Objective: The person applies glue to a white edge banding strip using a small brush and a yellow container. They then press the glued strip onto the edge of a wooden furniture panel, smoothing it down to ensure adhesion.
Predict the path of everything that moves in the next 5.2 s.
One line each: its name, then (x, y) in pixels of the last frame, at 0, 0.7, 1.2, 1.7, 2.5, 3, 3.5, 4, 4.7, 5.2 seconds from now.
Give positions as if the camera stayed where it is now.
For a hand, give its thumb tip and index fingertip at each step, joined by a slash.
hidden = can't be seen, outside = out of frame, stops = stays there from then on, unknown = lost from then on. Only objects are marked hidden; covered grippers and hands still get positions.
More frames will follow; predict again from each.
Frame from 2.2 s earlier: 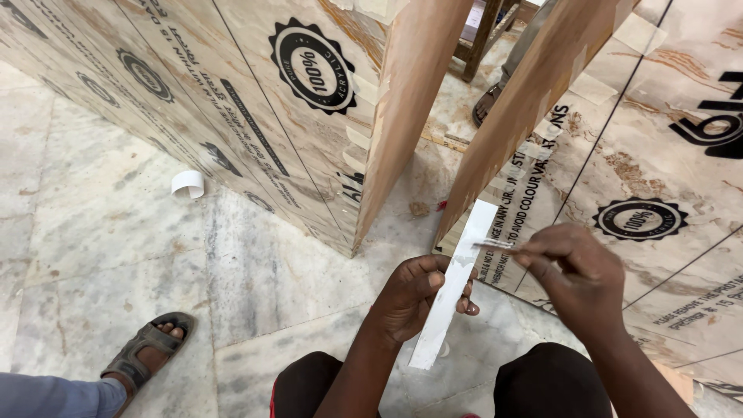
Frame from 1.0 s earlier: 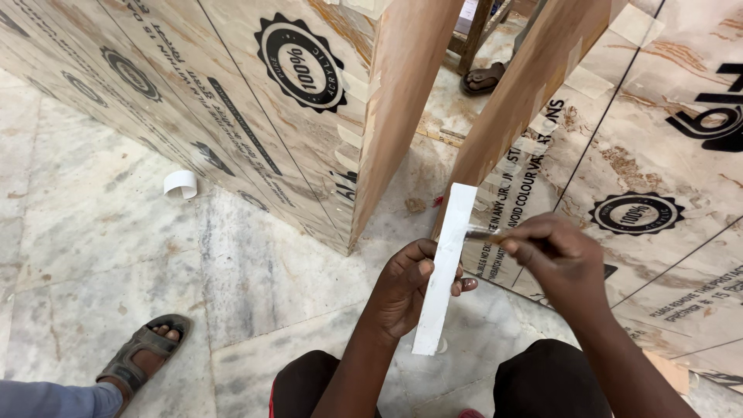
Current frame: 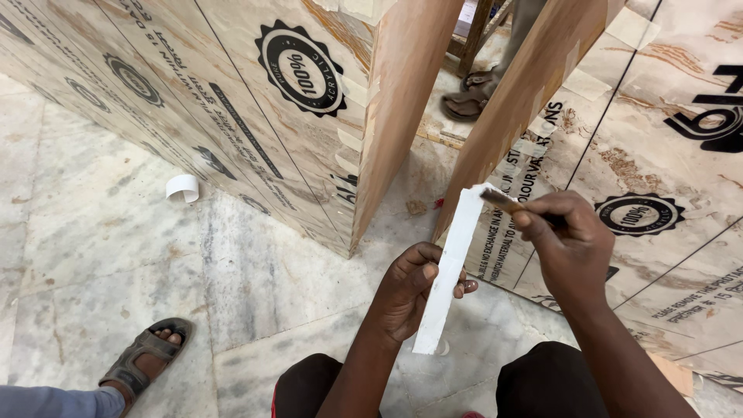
white and gold edge banding strip: (449, 269) (448, 272) (447, 262) (449, 263) (443, 262) (414, 250) (409, 248) (404, 244) (396, 239) (385, 239)
small wooden glue brush: (515, 207) (500, 240) (497, 254) (492, 252) (538, 222) (502, 323) (505, 334) (492, 322) (487, 308) (491, 313)
left hand: (431, 267)/(443, 258) (430, 267)/(444, 259) (427, 259)/(441, 252) (428, 261)/(440, 256) (426, 259)/(447, 242) (399, 257)/(421, 237) (395, 258)/(415, 233) (397, 258)/(409, 231) (388, 254)/(401, 226) (377, 253)/(390, 227)
right hand: (516, 217)/(521, 213) (498, 243)/(505, 241) (499, 255)/(508, 251) (494, 254)/(502, 249) (546, 239)/(551, 231) (508, 340)/(512, 322) (507, 349)/(513, 334) (494, 339)/(497, 324) (493, 324)/(495, 312) (493, 324)/(492, 313)

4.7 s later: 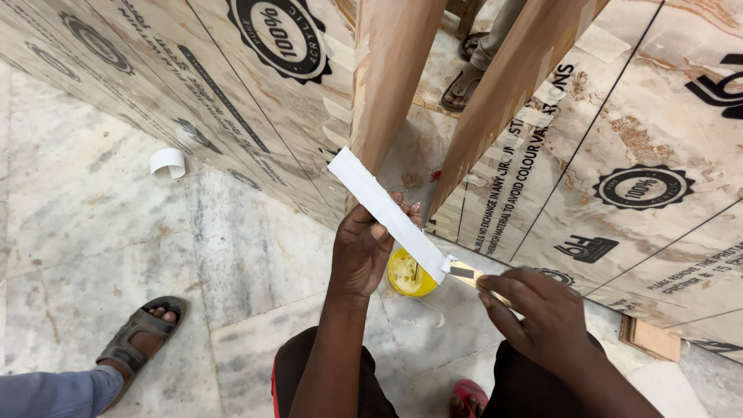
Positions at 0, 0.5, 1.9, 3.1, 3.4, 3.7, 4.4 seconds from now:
small wooden glue brush: (481, 282) (485, 287) hidden (439, 277) stops
right hand: (486, 298)/(488, 286) (487, 298)/(485, 288) (423, 261)/(424, 254) outside unknown

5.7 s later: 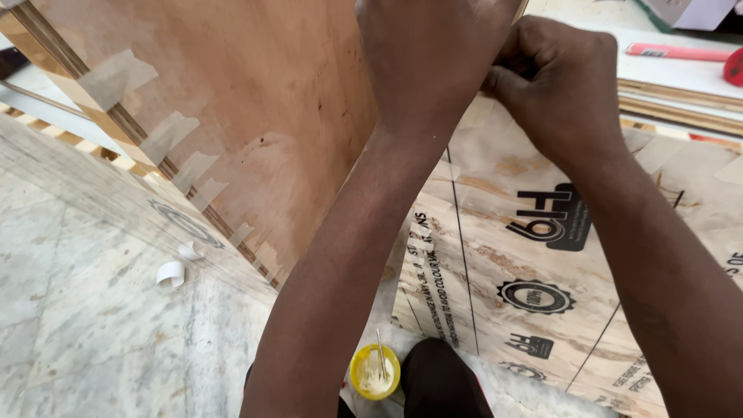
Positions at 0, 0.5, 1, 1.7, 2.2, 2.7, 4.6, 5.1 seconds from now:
white and gold edge banding strip: hidden hidden hidden (406, 14) (410, 9) (409, 12) (434, 16) (441, 16)
left hand: outside/(465, 14) (495, 11)/(472, 48) unknown
right hand: (479, 72)/(492, 58) (471, 66)/(479, 68) (496, 112)/(509, 113) (503, 95)/(457, 92) (494, 94)/(469, 88) (504, 91)/(466, 91) (512, 85)/(487, 86) (472, 126)/(466, 141)

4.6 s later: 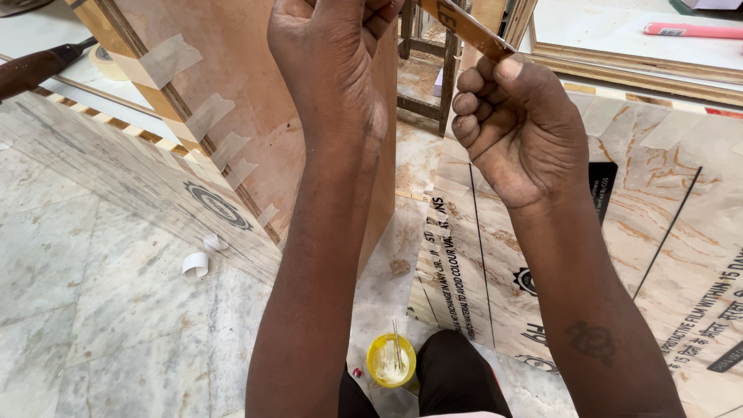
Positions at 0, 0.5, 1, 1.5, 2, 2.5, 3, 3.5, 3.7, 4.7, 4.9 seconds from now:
white and gold edge banding strip: (439, 5) (445, 4) hidden hidden hidden hidden hidden outside outside outside outside
left hand: outside outside outside/(459, 11) (494, 3)/(471, 35) (486, 3)/(475, 33) unknown
right hand: (510, 65)/(488, 68) (477, 108)/(472, 121) (499, 56)/(510, 54) (485, 55)/(497, 54) (480, 55)/(500, 61) (480, 60)/(498, 64) (483, 61)/(497, 69) (481, 65)/(497, 59) stops

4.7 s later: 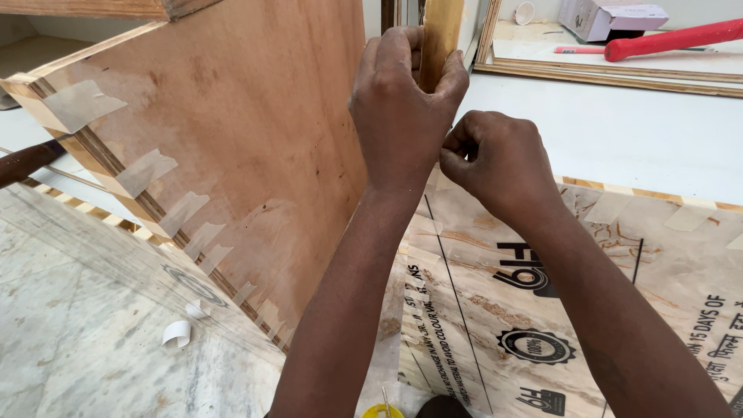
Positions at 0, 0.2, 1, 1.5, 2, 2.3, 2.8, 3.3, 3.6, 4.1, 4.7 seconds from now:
white and gold edge banding strip: (437, 60) (436, 64) (440, 87) (441, 97) (450, 57) (439, 30) (437, 43) (437, 40) (440, 37) (447, 33) (442, 38)
left hand: (453, 52)/(422, 40) (452, 52)/(422, 43) (433, 130)/(415, 115) (427, 156)/(416, 141) (425, 152)/(410, 130) (427, 140)/(402, 109) (429, 140)/(415, 108) (426, 141)/(410, 131) (427, 144)/(412, 132) (423, 152)/(412, 139) (417, 144)/(409, 103)
right hand: (447, 155)/(456, 150) (446, 155)/(456, 148) (449, 151)/(462, 146) (449, 157)/(462, 151) (457, 146)/(468, 139) (442, 112)/(460, 72) (435, 112)/(460, 43) (437, 120)/(453, 62) (440, 121)/(452, 71) (437, 131)/(461, 65) (433, 135)/(457, 71)

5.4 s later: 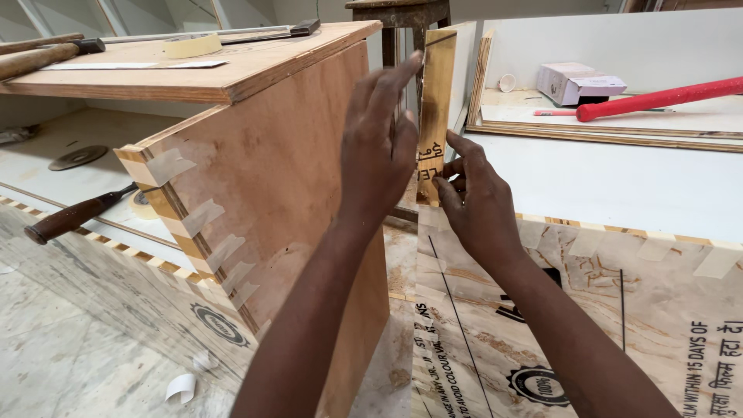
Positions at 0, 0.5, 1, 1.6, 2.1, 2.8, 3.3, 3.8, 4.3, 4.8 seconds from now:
white and gold edge banding strip: (434, 116) (431, 114) (430, 116) (430, 114) (433, 115) (435, 122) (436, 112) (443, 114) (445, 107) (450, 115)
left hand: (399, 117)/(415, 52) (397, 27)/(433, 4) unknown
right hand: (437, 183)/(452, 133) (435, 180)/(450, 132) (435, 182)/(449, 134) (433, 181)/(448, 134) (435, 181)/(448, 136) (438, 181)/(454, 149) (442, 183)/(458, 153) (441, 65)/(471, 43) (435, 142)/(471, 93) (439, 155)/(488, 89)

